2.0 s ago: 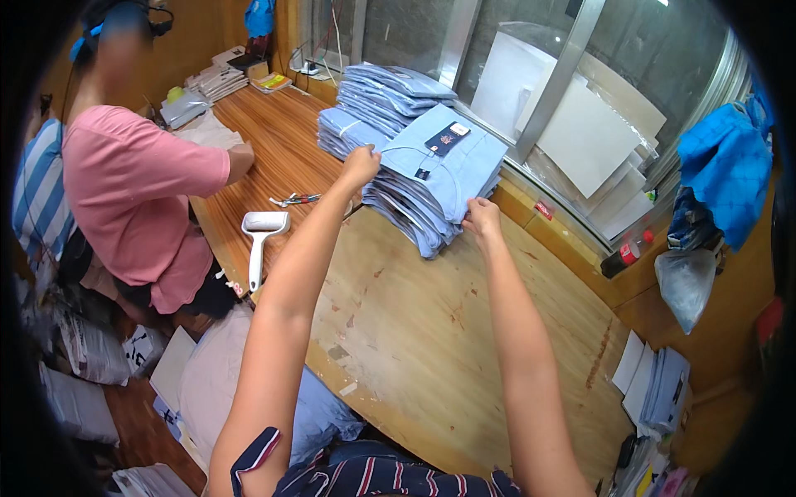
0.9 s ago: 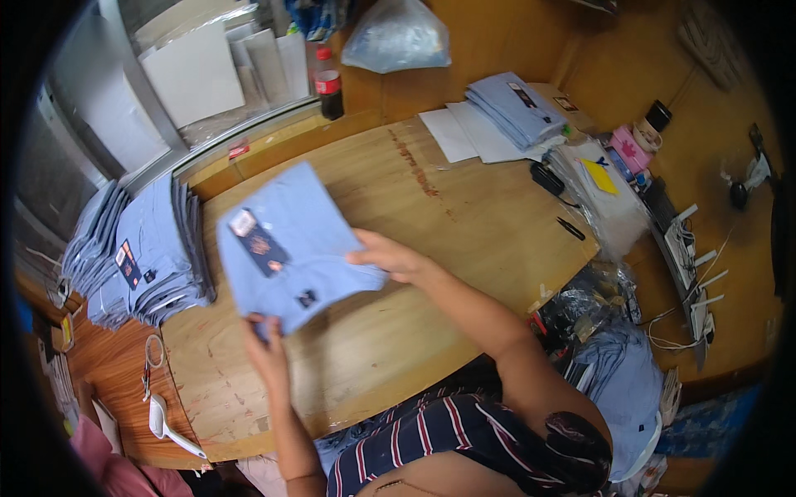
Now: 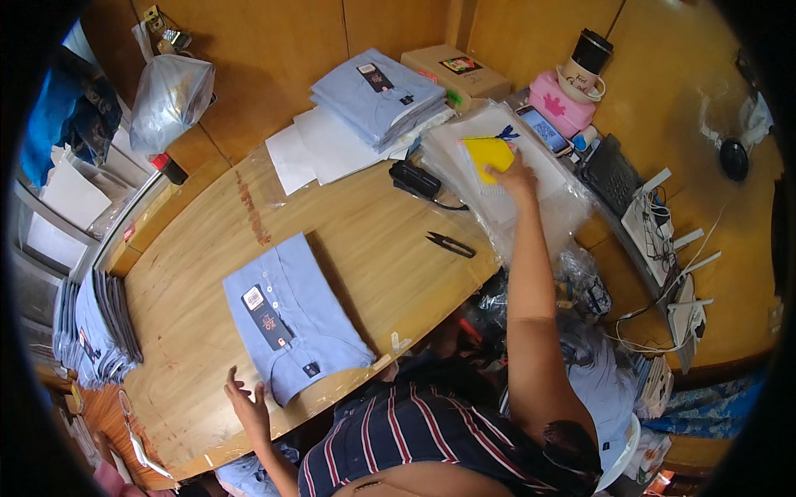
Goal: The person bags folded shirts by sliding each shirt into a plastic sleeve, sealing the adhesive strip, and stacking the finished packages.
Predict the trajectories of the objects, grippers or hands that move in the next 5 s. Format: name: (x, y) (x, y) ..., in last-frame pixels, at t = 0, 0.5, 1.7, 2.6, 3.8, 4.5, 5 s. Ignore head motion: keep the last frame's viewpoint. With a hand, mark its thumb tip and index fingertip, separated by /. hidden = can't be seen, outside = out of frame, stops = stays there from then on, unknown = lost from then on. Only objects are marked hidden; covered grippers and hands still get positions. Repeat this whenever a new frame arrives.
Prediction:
folded light blue shirt: (295, 318) (295, 318) (295, 318) (295, 320) (249, 340) stops
yellow notebook: (489, 158) (482, 161) (461, 83) stops
clear plastic sleeve: hidden hidden hidden (489, 172) (498, 175) (354, 241) (327, 264)
white paper sheet: hidden hidden hidden (481, 158) (489, 158) (344, 233) (327, 248)
black thread snips: (451, 244) (451, 244) (451, 244) (451, 244) (451, 244) (451, 244) (447, 224)
left hand: (260, 387)/(232, 368) (247, 383)/(229, 376) (238, 386)/(225, 384) (274, 371)/(262, 366) (312, 323)/(295, 298) (348, 310)/(340, 298) (361, 306)/(356, 285)
right hand: (486, 169)/(515, 148) (504, 164)/(504, 164) (466, 82)/(490, 76) (412, 271)/(402, 267) (494, 212)/(501, 197) (360, 302)/(356, 283) (467, 241)/(458, 221)

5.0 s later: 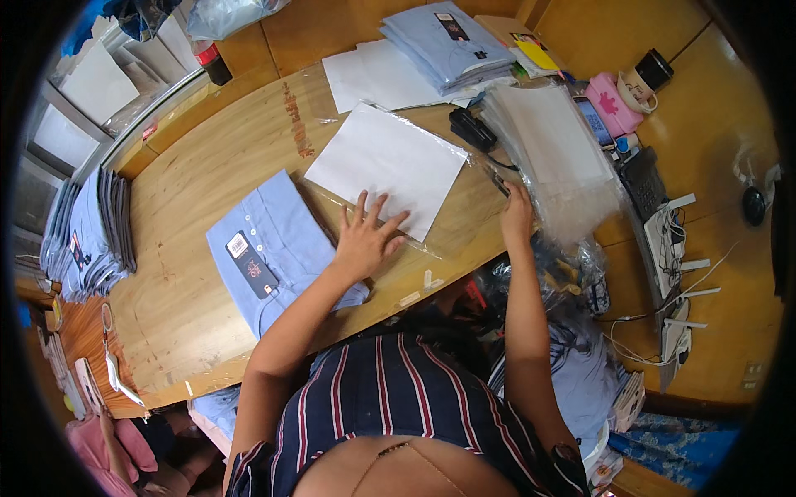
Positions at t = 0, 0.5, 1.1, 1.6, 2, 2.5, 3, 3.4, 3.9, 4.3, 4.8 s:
clear plastic sleeve: (383, 184) (376, 182) (378, 182) (387, 184) (385, 184) (378, 188) (376, 192) (378, 192) (423, 230) (433, 232) (233, 249)
white paper sheet: (387, 168) (371, 160) (371, 161) (380, 164) (377, 167) (370, 173) (367, 175) (368, 174) (418, 221) (443, 233) (448, 175)
left hand: (399, 238)/(399, 215) (420, 217)/(427, 193) (442, 229)/(448, 203) (441, 228)/(452, 213) (447, 228)/(455, 209) unknown
right hand: (510, 202)/(505, 181) (466, 203)/(459, 191) (463, 216)/(463, 209) (471, 230)/(467, 227) (481, 264)/(483, 257) (444, 245)/(443, 227) (462, 273)/(467, 244) (424, 275)/(417, 271) (519, 287)/(511, 285) (502, 274)/(503, 267) (510, 208)/(505, 204)

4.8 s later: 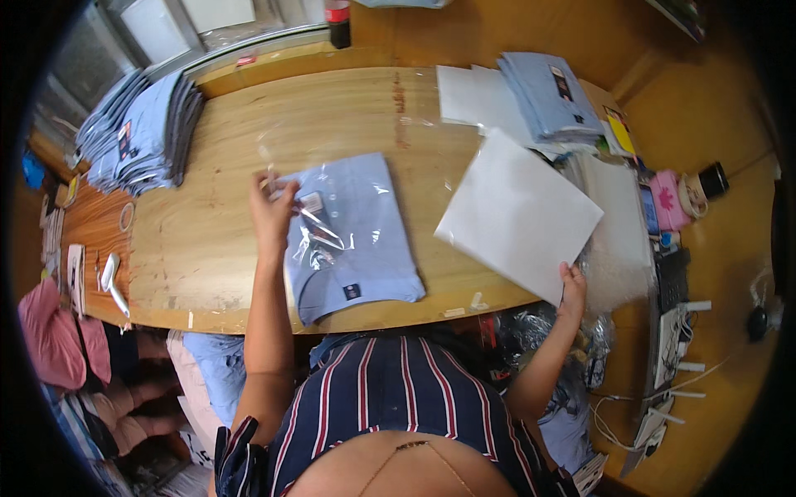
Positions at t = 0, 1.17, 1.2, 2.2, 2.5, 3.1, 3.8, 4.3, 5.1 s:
clear plastic sleeve: (311, 205) (312, 107) (310, 101) (265, 83) (267, 90) (259, 59) (325, 123) (331, 142) (351, 210)
left hand: (301, 183)/(281, 175) (256, 54)/(260, 49) (250, 50)/(255, 46) (195, 34)/outside (201, 44)/(237, 4) (180, 56)/(176, 42) (280, 186)/(281, 181) (287, 218)/(286, 216) (308, 311)/(307, 316)
right hand: (560, 263)/(556, 258) (404, 74)/(381, 72) (400, 63)/(377, 60) (320, 94)/(302, 78) (296, 110)/(283, 84) (326, 63)/(331, 48) (386, 152)/(387, 145) (403, 186)/(409, 182) (438, 286)/(440, 281)

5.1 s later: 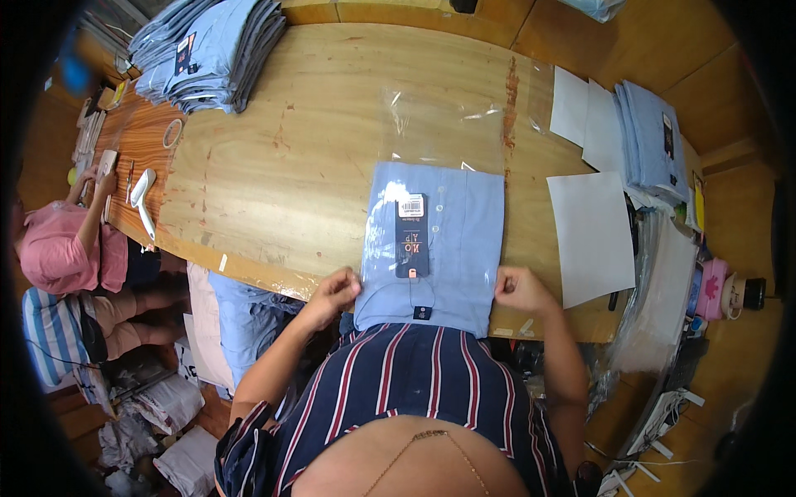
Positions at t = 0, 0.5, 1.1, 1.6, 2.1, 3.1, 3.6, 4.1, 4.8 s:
folded light blue shirt: (432, 248) (422, 145) (438, 190) (462, 172) (448, 206) (439, 191) (441, 180) (449, 169) (479, 167)
clear plastic sleeve: (435, 193) (423, 168) (436, 191) (459, 177) (445, 211) (439, 205) (441, 181) (447, 171) (476, 171)
left hand: (359, 286)/(356, 291) (359, 250)/(356, 256) (503, 174)/(503, 166) (551, 173)/(555, 141) (382, 63)/(398, 64) (372, 289)/(380, 277) (379, 184)/(374, 197) (378, 182)/(373, 170) (398, 187)/(385, 171)
right hand: (495, 298)/(500, 295) (497, 241)/(505, 238) (524, 310)/(527, 290) (531, 252)/(543, 221) (572, 74)/(561, 77) (510, 295)/(506, 293) (507, 193)/(503, 201) (519, 193)/(530, 179) (562, 186)/(569, 173)

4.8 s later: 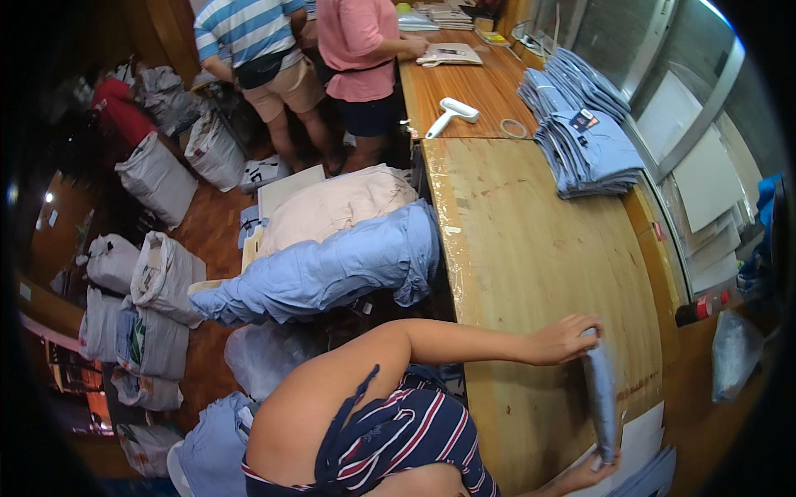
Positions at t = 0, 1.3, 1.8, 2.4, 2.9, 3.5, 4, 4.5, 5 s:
folded light blue shirt: (601, 395) (546, 403) (540, 406) (540, 406) (526, 409) (525, 408) (517, 412) (521, 412) (526, 408)
clear plastic sleeve: (601, 395) (546, 403) (540, 406) (540, 406) (526, 409) (525, 408) (517, 412) (521, 412) (526, 408)
right hand: (603, 451)/(613, 449) (552, 402)/(572, 400) (550, 403)/(571, 400) (550, 399)/(568, 394) (552, 407)/(560, 402) (555, 410)/(565, 405) (547, 409)/(561, 404) (557, 412)/(568, 407) (556, 406)/(563, 403)

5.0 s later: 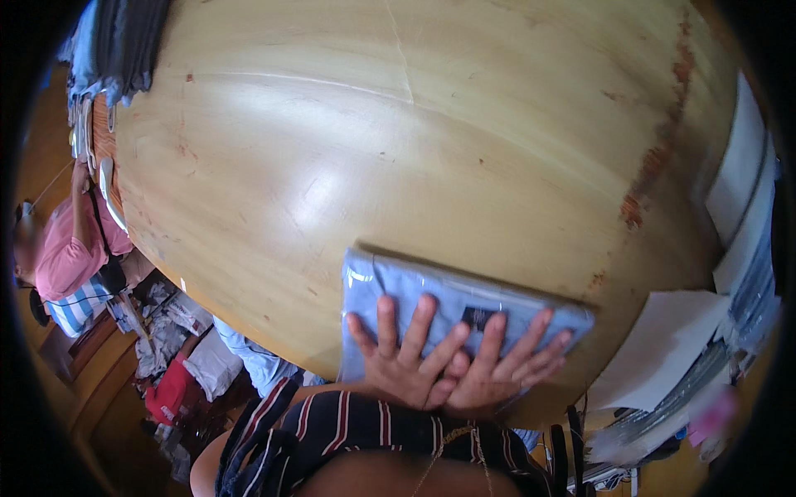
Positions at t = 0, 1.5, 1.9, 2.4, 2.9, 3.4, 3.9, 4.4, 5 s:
folded light blue shirt: (456, 323) (124, 219) stops
folded light blue shirt: (85, 47) outside (116, 2) (119, 1) (129, 123) (420, 329) stops
clear plastic sleeve: (456, 323) (124, 219) stops
white paper sheet: (657, 345) (657, 345) (657, 345) (657, 345) (657, 345) (655, 335) (639, 287) (639, 287) (755, 208)
left hand: (455, 366)/(461, 318) (111, 46)/(116, 53) (113, 47)/(114, 62) (124, 50)/(124, 62) (135, 170)/(129, 158) (339, 331)/(329, 314) (282, 359)/(240, 339) (298, 368)/(261, 346) (302, 361)/(285, 345)
right hand: (459, 357)/(493, 308) (150, 5)/(161, 3) (130, 14)/outside (129, 25)/(132, 6) (209, 178)/(210, 104) (592, 353)/(624, 358) (638, 334)/(678, 327) (663, 322)/(677, 328) (739, 318)/(751, 320)

